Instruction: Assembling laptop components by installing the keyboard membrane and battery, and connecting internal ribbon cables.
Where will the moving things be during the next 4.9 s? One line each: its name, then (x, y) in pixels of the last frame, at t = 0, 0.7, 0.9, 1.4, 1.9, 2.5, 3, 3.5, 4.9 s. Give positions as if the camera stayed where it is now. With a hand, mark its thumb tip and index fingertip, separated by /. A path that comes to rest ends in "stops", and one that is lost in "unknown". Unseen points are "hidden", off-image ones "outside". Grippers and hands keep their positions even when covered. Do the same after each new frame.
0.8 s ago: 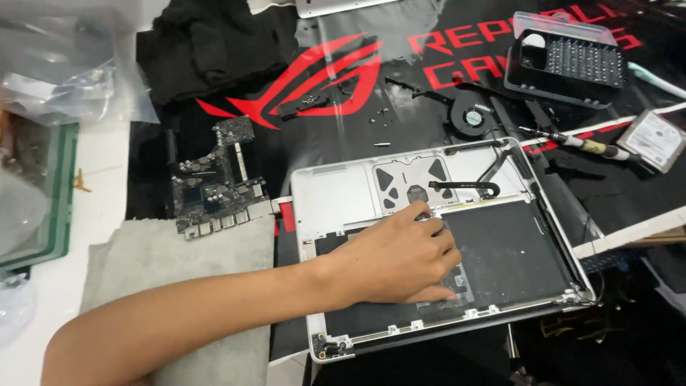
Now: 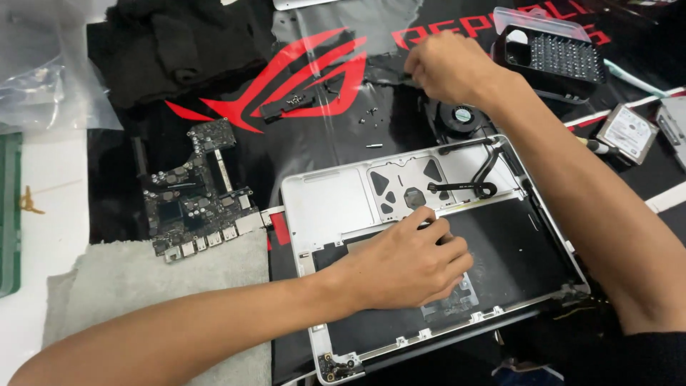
thin black plastic bracket: (413, 85) (527, 257) (511, 275) (461, 268) stops
left hand: (467, 273)/(446, 256) (449, 247)/(446, 238) (438, 231)/(437, 209) (435, 225)/(426, 220) (439, 229)/(430, 220) (437, 224)/(433, 221) (439, 223)/(438, 218) (441, 223)/(440, 219) (439, 221)/(435, 219)
right hand: (430, 67)/(412, 75) (543, 272)/(532, 244) (522, 293)/(510, 269) (469, 285)/(463, 265) (463, 286)/(459, 265) (463, 291)/(459, 263) (474, 284)/(454, 226) (474, 284)/(451, 227) (467, 281)/(450, 242)

